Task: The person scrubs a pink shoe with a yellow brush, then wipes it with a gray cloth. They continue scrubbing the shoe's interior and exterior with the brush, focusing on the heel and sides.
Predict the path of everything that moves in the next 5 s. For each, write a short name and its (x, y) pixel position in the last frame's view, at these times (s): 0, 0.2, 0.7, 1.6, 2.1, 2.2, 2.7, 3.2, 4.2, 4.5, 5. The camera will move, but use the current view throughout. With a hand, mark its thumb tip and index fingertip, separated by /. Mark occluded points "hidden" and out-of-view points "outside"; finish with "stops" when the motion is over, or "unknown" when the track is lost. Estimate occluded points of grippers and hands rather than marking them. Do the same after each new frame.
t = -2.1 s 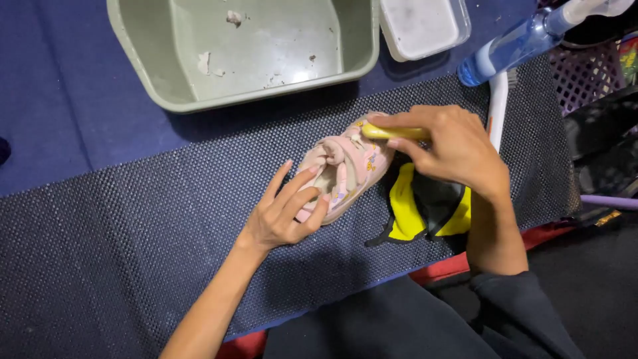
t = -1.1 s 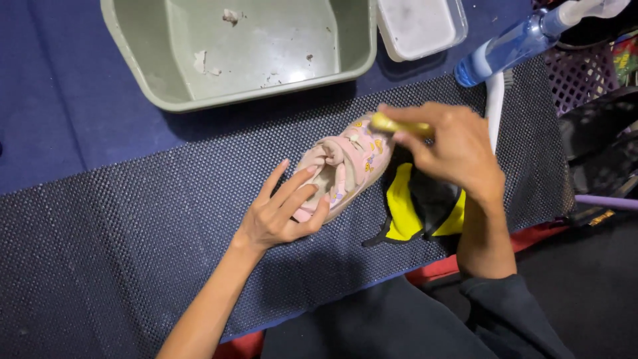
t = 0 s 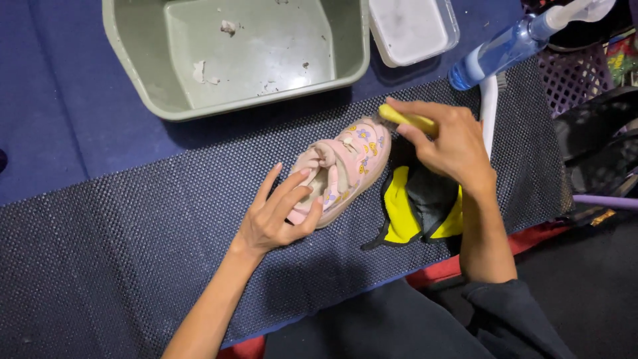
yellow brush: (413, 120) (416, 119) (420, 132) (398, 147) (396, 136) (390, 144) (399, 147) (400, 150) (386, 167) (382, 160) (385, 164)
left hand: (319, 212)/(324, 204) (317, 232)/(318, 200) (320, 228)/(317, 200) (320, 201)/(330, 208) (321, 200)/(330, 208) (320, 201)/(329, 208) (322, 201)/(332, 210) (319, 199)/(329, 206) (316, 229)/(313, 194) (320, 223)/(310, 189) (322, 220)/(307, 188)
right hand: (398, 131)/(385, 104) (399, 124)/(390, 97) (408, 136)/(396, 111) (395, 153)/(383, 149) (388, 145)/(373, 135) (387, 149)/(366, 137) (395, 153)/(377, 143) (400, 159)/(387, 144) (386, 174)/(369, 161) (384, 170)/(370, 155) (375, 176)/(364, 163)

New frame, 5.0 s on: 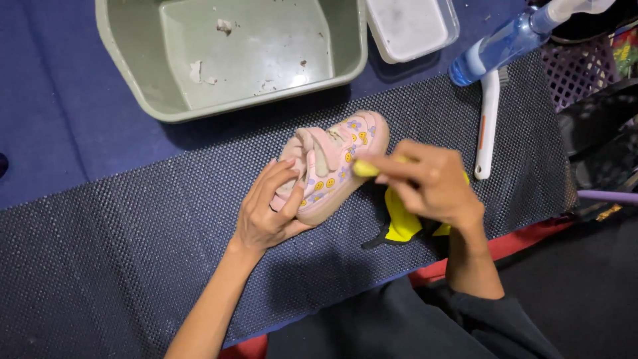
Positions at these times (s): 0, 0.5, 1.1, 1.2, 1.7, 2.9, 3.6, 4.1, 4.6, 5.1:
yellow brush: (385, 165) (386, 162) (391, 171) (401, 160) (401, 143) (361, 150) (381, 142) (392, 135) (384, 145) (395, 131)
right hand: (375, 177)/(363, 163) (393, 168)/(377, 161) (390, 176)/(370, 179) (399, 165)/(372, 170) (394, 143)/(367, 156) (356, 153)/(330, 183) (399, 150)/(346, 164) (407, 138)/(350, 143) (395, 148)/(344, 158) (399, 132)/(355, 142)

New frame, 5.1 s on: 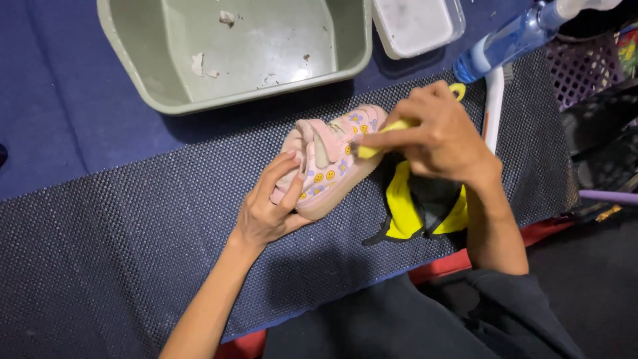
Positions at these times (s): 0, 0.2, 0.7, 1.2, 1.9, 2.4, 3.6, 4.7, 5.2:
pink child's shoe: (329, 160) (328, 160) (327, 160) (328, 154) (326, 156) (327, 155) (334, 162) (349, 167) (349, 167)
yellow brush: (399, 128) (397, 131) (376, 159) (350, 181) (339, 179) (350, 172) (383, 145) (414, 124) (421, 125)
left hand: (322, 209)/(302, 179) (322, 209)/(302, 180) (321, 207)/(300, 178) (323, 210)/(287, 171) (320, 212)/(288, 172) (322, 214)/(290, 172) (325, 219)/(300, 175) (325, 226)/(326, 196) (321, 222)/(323, 191)
right hand: (403, 129)/(358, 138) (404, 136)/(353, 139) (380, 157)/(338, 173) (346, 183)/(310, 190) (334, 190)/(303, 192) (351, 217)/(318, 180) (398, 153)/(385, 144) (399, 130)/(390, 113) (399, 133)/(394, 112)

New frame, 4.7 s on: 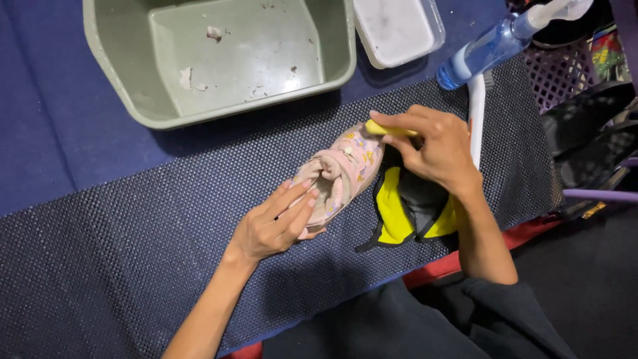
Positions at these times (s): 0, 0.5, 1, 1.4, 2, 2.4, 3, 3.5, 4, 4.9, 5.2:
pink child's shoe: (337, 175) (337, 174) (330, 174) (326, 172) (325, 168) (325, 166) stops
yellow brush: (399, 131) (406, 131) (409, 130) (403, 143) (387, 172) (391, 164) (358, 188) (365, 176) (337, 199) (315, 216) (316, 218)
left hand: (316, 233)/(316, 204) (311, 229)/(313, 199) (318, 224)/(290, 178) (317, 217)/(283, 175) (317, 216)/(283, 173) (319, 217)/(282, 169) (319, 216)/(278, 167) (317, 219)/(276, 170) (312, 219)/(273, 171) (302, 210)/(273, 170) (301, 206)/(275, 171)
right hand: (385, 137)/(376, 120) (385, 140)/(379, 120) (389, 136)/(381, 114) (386, 150)/(383, 130) (384, 170)/(371, 171) (396, 193)/(361, 176) (353, 222)/(319, 209) (341, 185)/(322, 191) (323, 197)/(293, 219) (299, 217)/(272, 230) (300, 217)/(272, 229)

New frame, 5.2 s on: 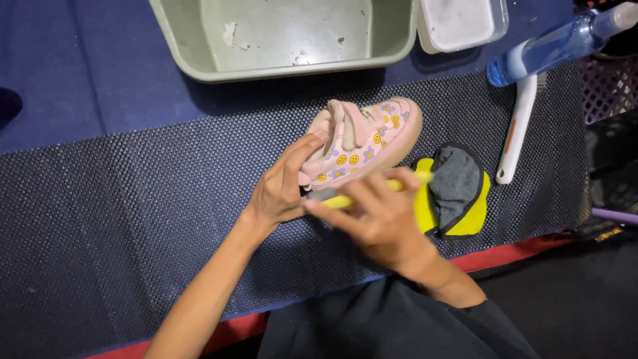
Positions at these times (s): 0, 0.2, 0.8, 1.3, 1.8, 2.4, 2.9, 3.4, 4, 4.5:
pink child's shoe: (360, 145) (357, 145) (358, 146) (360, 147) (359, 146) (364, 148) (366, 151) (369, 151) (373, 151) (393, 158)
yellow brush: (351, 197) (396, 176) (440, 144) (423, 148) (378, 176) (451, 129) (463, 113) (455, 107) (463, 113) (494, 101)
left hand: (332, 185)/(313, 144) (344, 200)/(311, 143) (342, 206)/(312, 144) (341, 206)/(314, 144) (342, 201)/(313, 144) (341, 202)/(317, 149) (342, 205)/(319, 150) (343, 202)/(319, 153) (348, 203)/(327, 155) (361, 229)/(359, 187)
right hand: (334, 195)/(305, 203) (388, 175)/(351, 180) (423, 146)/(396, 148) (432, 154)/(381, 157) (367, 177)/(335, 197) (441, 147)/(401, 146) (447, 116)/(426, 127) (441, 110)/(433, 106) (446, 124)/(440, 105) (457, 178)/(474, 138)

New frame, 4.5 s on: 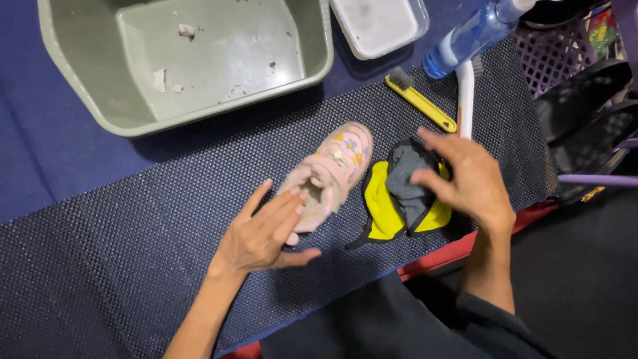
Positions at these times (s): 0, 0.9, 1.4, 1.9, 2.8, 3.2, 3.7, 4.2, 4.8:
pink child's shoe: (328, 177) (337, 189) (337, 189) (337, 189) (337, 189) (337, 189) (337, 189) (337, 189) (328, 183)
gray and yellow cloth: (407, 193) (419, 183) (435, 153) (463, 152) (476, 152) (485, 152) (464, 132) (473, 161) (379, 157)
left hand: (320, 248)/(304, 210) (424, 152)/(421, 149) (442, 94)/(408, 98) (416, 71)/(428, 105) (430, 112)/(397, 91) (412, 105)/(392, 96) (463, 164)/(456, 149) (360, 198)/(403, 178) (297, 183)/(311, 159)
right hand: (410, 177)/(419, 135) (442, 172)/(446, 158) (490, 175)/(497, 174) (575, 157)/(578, 169) (571, 183)/(568, 174) (617, 143)/(605, 184) (455, 227)/(462, 208) (478, 155)/(496, 133) (366, 170)/(358, 142)

